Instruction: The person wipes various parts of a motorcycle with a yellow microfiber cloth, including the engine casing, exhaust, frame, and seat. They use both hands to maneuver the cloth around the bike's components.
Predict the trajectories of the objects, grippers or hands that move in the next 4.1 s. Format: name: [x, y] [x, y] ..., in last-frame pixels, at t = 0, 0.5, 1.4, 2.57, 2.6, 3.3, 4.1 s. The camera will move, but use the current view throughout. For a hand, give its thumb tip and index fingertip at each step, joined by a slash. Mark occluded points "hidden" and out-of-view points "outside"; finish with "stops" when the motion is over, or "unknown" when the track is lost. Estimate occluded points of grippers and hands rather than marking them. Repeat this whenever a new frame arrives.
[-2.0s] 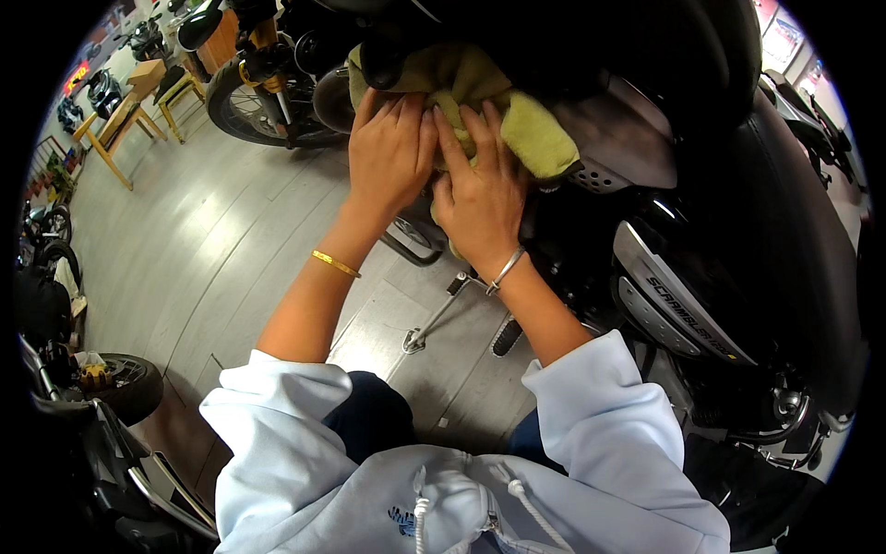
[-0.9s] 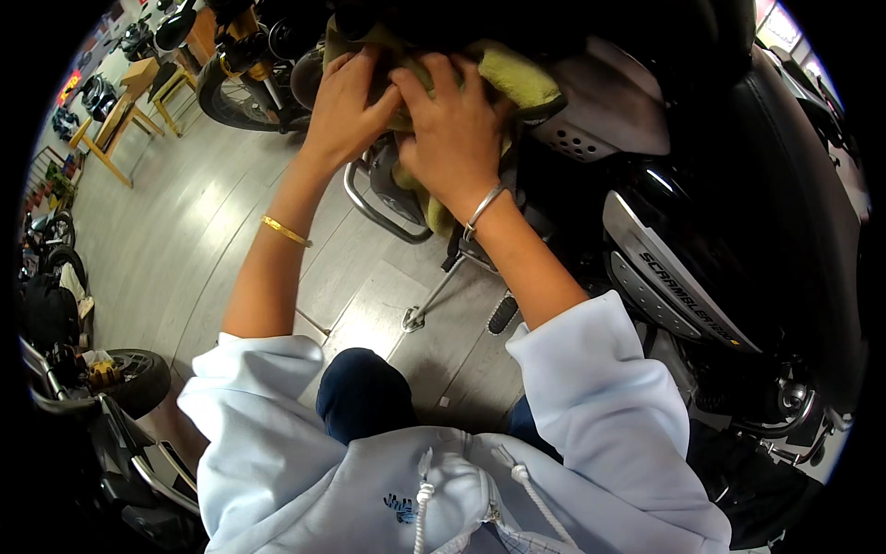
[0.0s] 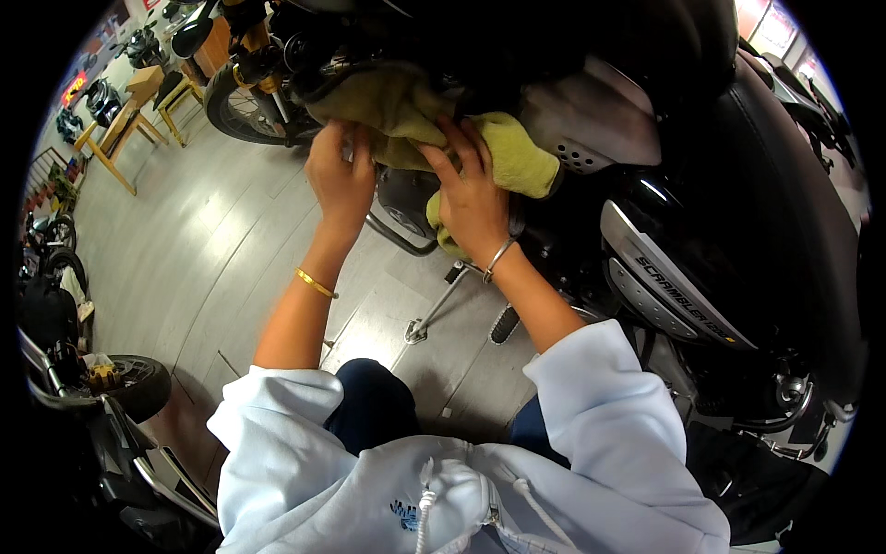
yellow and gray microfiber cloth: [422, 127] [426, 108] [431, 157] [612, 173] [609, 171] [559, 122] [509, 170]
left hand: [369, 125]/[356, 113] [404, 115]/[399, 88] [420, 173]/[417, 170] [618, 175]/[639, 121] [619, 169]/[645, 120] [558, 115]/[574, 88] [502, 207]/[497, 167]
right hand: [444, 177]/[416, 136] [426, 166]/[412, 123] [434, 198]/[422, 169] [624, 190]/[643, 140] [622, 186]/[643, 138] [557, 126]/[582, 83] [505, 200]/[543, 148]

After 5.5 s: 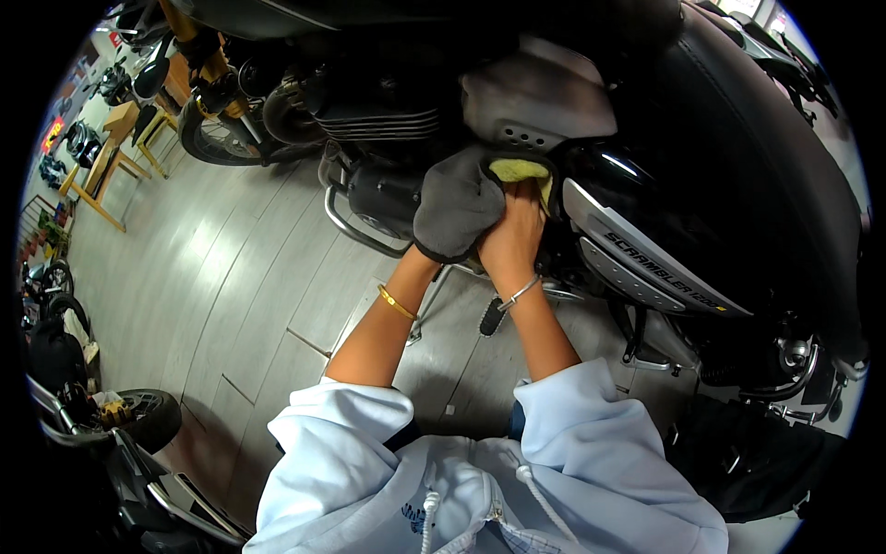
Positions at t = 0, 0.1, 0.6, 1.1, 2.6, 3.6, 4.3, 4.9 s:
yellow and gray microfiber cloth: [473, 197] [470, 206] [478, 245] [345, 370] [135, 510] [167, 532] [175, 534] [168, 528]
left hand: [494, 176]/[495, 157] [497, 189]/[502, 161] [493, 240]/[491, 194] [333, 366]/[297, 347] [142, 528]/[142, 521] [193, 550]/[181, 550] outside [148, 536]/[120, 532]
right hand: [483, 198]/[502, 166] [476, 213]/[498, 176] [468, 246]/[510, 206] [360, 337]/[368, 292] [145, 522]/[115, 486] [150, 516]/[118, 488] [135, 532]/[104, 507] [127, 520]/[93, 479]

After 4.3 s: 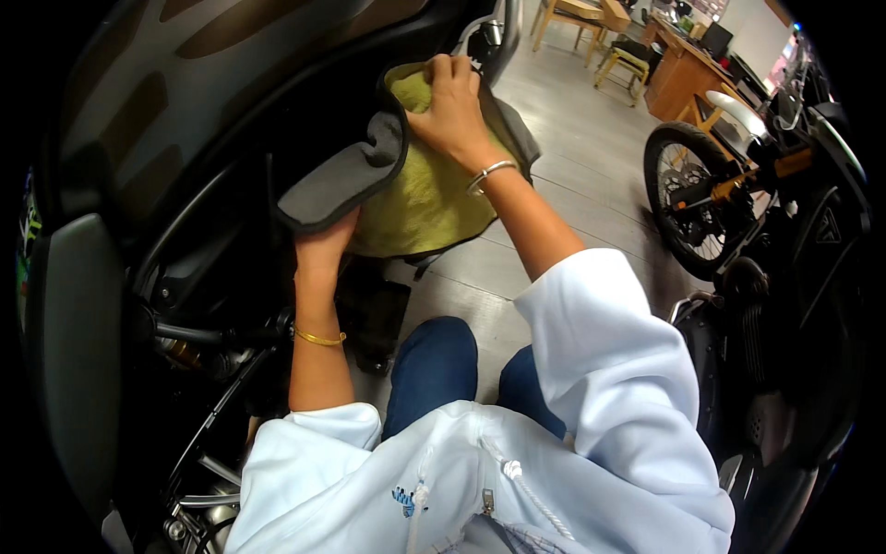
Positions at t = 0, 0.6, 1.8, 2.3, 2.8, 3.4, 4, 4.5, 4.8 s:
yellow and gray microfiber cloth: [413, 173] [427, 168] [453, 170] [438, 171] [444, 167] [419, 165] [447, 188] stops
left hand: [355, 187]/[348, 174] [420, 137]/[418, 89] [440, 146]/[415, 95] [436, 180]/[432, 147] [441, 158]/[444, 118] [471, 139]/[474, 104] [445, 181]/[459, 148] [444, 195]/[448, 158] [448, 177]/[465, 140]
right hand: [397, 109]/[428, 69] [408, 99]/[439, 57] [433, 100]/[443, 93] [439, 152]/[457, 111] [448, 101]/[452, 89] [452, 95]/[448, 76] [472, 129]/[481, 113] [477, 169]/[482, 142] [475, 156]/[481, 131]

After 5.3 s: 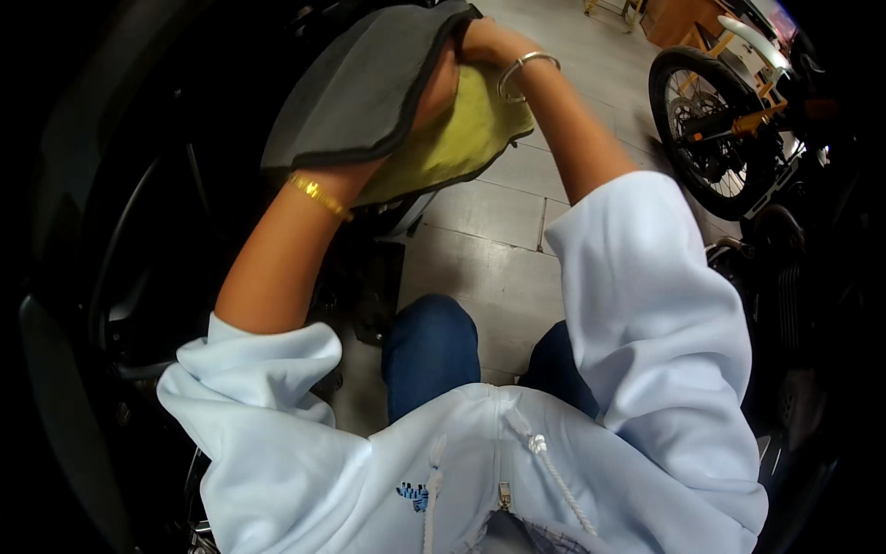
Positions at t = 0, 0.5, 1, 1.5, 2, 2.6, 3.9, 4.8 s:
yellow and gray microfiber cloth: [395, 104] [387, 107] [413, 125] [395, 149] [361, 207] [371, 134] [386, 158] [415, 239]
left hand: [450, 56]/[455, 30] [456, 66]/[465, 35] [414, 90]/[410, 42] [369, 169]/[336, 127] [353, 221]/[311, 199] [321, 97]/[326, 48] [355, 187]/[348, 165] [385, 254]/[385, 238]
right hand: [450, 52]/[454, 49] [449, 29]/[470, 17] [446, 83]/[506, 54] [395, 168]/[455, 143] [364, 217]/[413, 187] [398, 137]/[483, 112] [357, 210]/[315, 188] [418, 249]/[416, 228]

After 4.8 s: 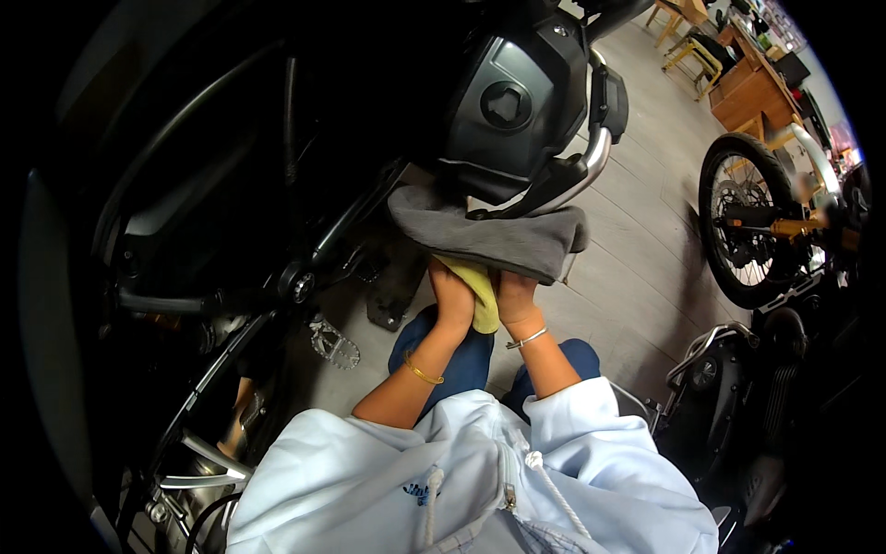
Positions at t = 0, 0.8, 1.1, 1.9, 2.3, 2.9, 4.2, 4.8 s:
yellow and gray microfiber cloth: [485, 242] [491, 229] [489, 232] [471, 196] [479, 203] [449, 246] [423, 242] [399, 240]
left hand: [449, 247]/[449, 231] [430, 196]/[458, 197] [439, 207]/[463, 202] [409, 213]/[431, 199] [431, 236]/[458, 218] [430, 225]/[458, 199] [391, 248]/[400, 229] [358, 255]/[370, 233]
right hand: [486, 254]/[494, 233] [580, 172]/[568, 152] [524, 202]/[528, 181] [455, 231]/[449, 200] [440, 195]/[459, 162] [523, 128]/[523, 115] [497, 142]/[488, 133] [461, 135]/[445, 124]

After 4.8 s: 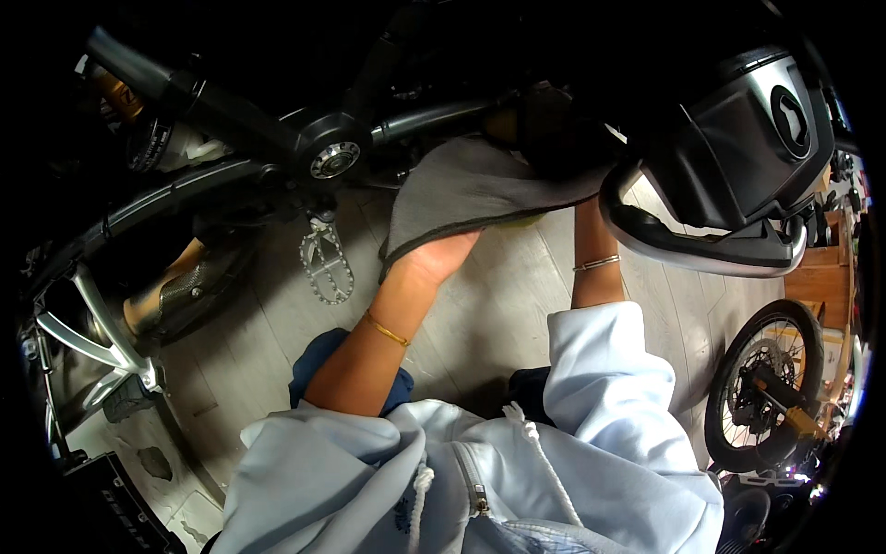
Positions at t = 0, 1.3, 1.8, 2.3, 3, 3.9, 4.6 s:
yellow and gray microfiber cloth: [478, 187] [414, 176] [451, 167] [425, 175] [471, 211] [411, 199] [409, 210]
left hand: [424, 172]/[452, 156] [401, 158]/[404, 137] [438, 166]/[440, 156] [397, 156]/[399, 144] [510, 217]/[505, 201] [408, 191]/[410, 180] [418, 224]/[420, 211]
right hand: [611, 125]/[597, 105] [419, 131]/[418, 129] [486, 111]/[477, 102] [429, 134]/[425, 134] [542, 161]/[520, 151] [425, 180]/[428, 166] [416, 197]/[425, 165]

